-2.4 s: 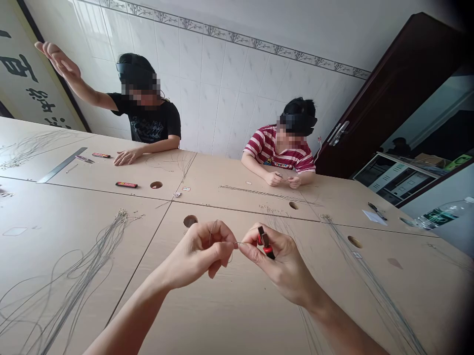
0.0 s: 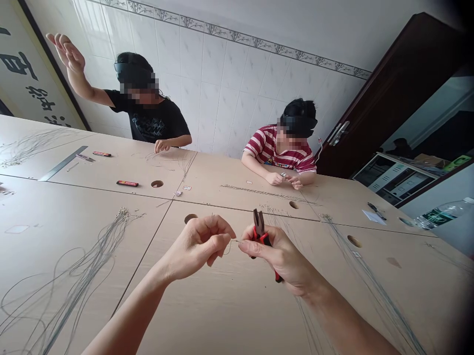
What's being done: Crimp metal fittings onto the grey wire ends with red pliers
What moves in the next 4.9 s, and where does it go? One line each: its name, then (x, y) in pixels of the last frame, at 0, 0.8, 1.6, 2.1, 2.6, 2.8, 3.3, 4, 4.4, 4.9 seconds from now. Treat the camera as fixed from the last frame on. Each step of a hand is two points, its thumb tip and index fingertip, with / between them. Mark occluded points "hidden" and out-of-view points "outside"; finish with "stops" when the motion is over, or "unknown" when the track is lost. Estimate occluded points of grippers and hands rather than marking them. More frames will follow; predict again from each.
red-handled pliers: (262, 238) (263, 245) (261, 246) (262, 247) (262, 249) (262, 248) (259, 253) (261, 245) stops
left hand: (225, 239)/(230, 244) (230, 243)/(226, 250) (231, 246)/(232, 239) (234, 250)/(234, 246) (231, 248)/(229, 252) (229, 246)/(230, 251) (229, 245)/(230, 252) (229, 246)/(227, 254) (232, 247)/(230, 252) (230, 248)/(230, 249)
right hand: (239, 243)/(250, 254) (243, 243)/(251, 254) (242, 245)/(248, 255) (243, 246)/(248, 257) (243, 247)/(249, 258) (243, 247)/(248, 258) (247, 249)/(244, 254) (242, 242)/(246, 255) (239, 247)/(246, 259) (240, 247)/(249, 261)

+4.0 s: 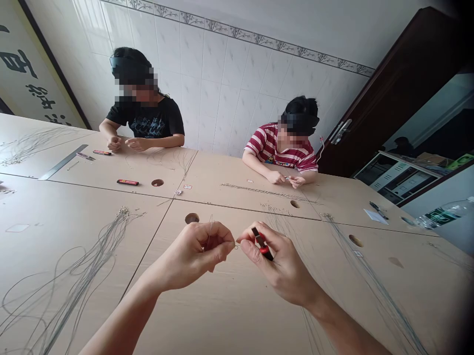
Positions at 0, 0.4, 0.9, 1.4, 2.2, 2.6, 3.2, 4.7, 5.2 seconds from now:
red-handled pliers: (263, 245) (260, 247) (262, 247) (261, 248) (258, 249) (259, 248) (273, 230) (257, 239) (270, 229)
grey wire with metal fitting: (236, 246) (236, 246) (235, 246) (236, 245) (235, 246) (237, 243) (219, 220) (213, 226) (248, 226)
right hand: (243, 242)/(247, 255) (240, 247)/(248, 259) (241, 247)/(251, 261) (242, 248)/(249, 259) (240, 248)/(247, 260) (240, 245)/(246, 258) (260, 228)/(267, 239) (245, 239)/(248, 248) (257, 227)/(260, 237)

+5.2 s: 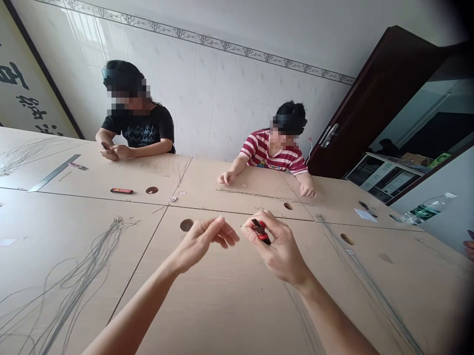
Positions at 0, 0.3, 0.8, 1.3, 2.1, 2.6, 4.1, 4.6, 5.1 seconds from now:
red-handled pliers: (260, 231) (264, 227) (256, 236) (253, 237) (249, 239) (253, 237) (246, 236) stops
grey wire with metal fitting: (240, 229) (239, 242) (222, 227) (235, 232) (231, 236) (226, 233) (223, 236) stops
left hand: (225, 216)/(235, 239) (240, 257)/(239, 319) (139, 198)/(154, 221) (230, 214)/(239, 235) (224, 235)/(224, 243) (217, 233)/(219, 239) (214, 234)/(214, 242) stops
right hand: (249, 230)/(251, 239) (249, 223)/(255, 233) (244, 234)/(249, 245) (244, 235)/(243, 243) (239, 237)/(240, 245) (244, 234)/(239, 237) (240, 227)/(247, 238) stops

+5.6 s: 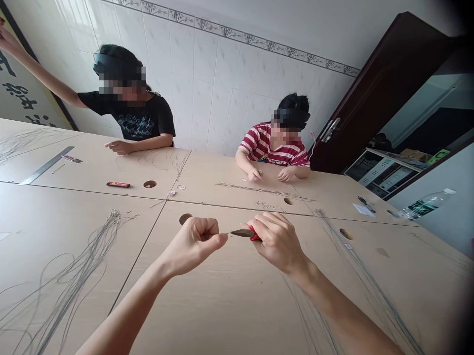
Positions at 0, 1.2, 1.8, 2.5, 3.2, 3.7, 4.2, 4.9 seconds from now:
red-handled pliers: (253, 233) (257, 239) (263, 233) (253, 234) (254, 235) (250, 233) (247, 236) (253, 237)
grey wire with metal fitting: (229, 233) (236, 238) (238, 234) (235, 237) (232, 233) (230, 232) (230, 231) (211, 237)
left hand: (222, 237)/(200, 243) (233, 239)/(231, 250) (234, 232)/(231, 241) (236, 235)/(232, 245) (228, 232)/(233, 232) (229, 230)/(225, 239) (229, 228)/(226, 236) unknown
right hand: (248, 224)/(253, 235) (253, 232)/(260, 242) (250, 231)/(252, 242) (238, 236)/(246, 244) (236, 236)/(242, 245) (233, 235)/(238, 244) (233, 233)/(240, 245) (242, 235)/(244, 245)

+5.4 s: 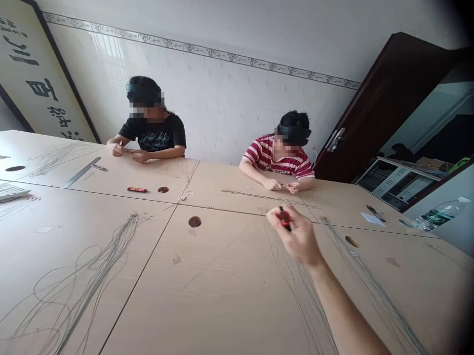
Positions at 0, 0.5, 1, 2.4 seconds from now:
red-handled pliers: (285, 220) (264, 230) (249, 239) outside
grey wire with metal fitting: (226, 248) (241, 279) (221, 266) (279, 255)
right hand: (272, 215)/(274, 222) (261, 229)/(252, 233) (245, 238)/(237, 243) (334, 337)/(328, 353)

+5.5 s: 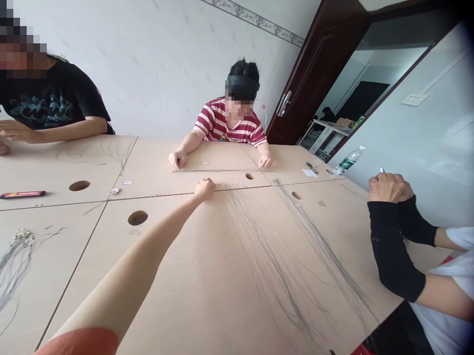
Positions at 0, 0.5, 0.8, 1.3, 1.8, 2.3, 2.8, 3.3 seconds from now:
red-handled pliers: hidden hidden hidden (191, 296) (159, 263) (116, 260) (129, 254) (174, 222)
grey wire with metal fitting: hidden hidden hidden hidden outside (80, 253) (102, 256) (109, 268)
left hand: (217, 189)/(216, 184) (211, 189)/(209, 185) (107, 207)/(100, 215) (47, 229)/(39, 226) (39, 218)/(33, 231) (83, 242)/(81, 257) (99, 255)/(92, 272) (43, 323)/(35, 339)

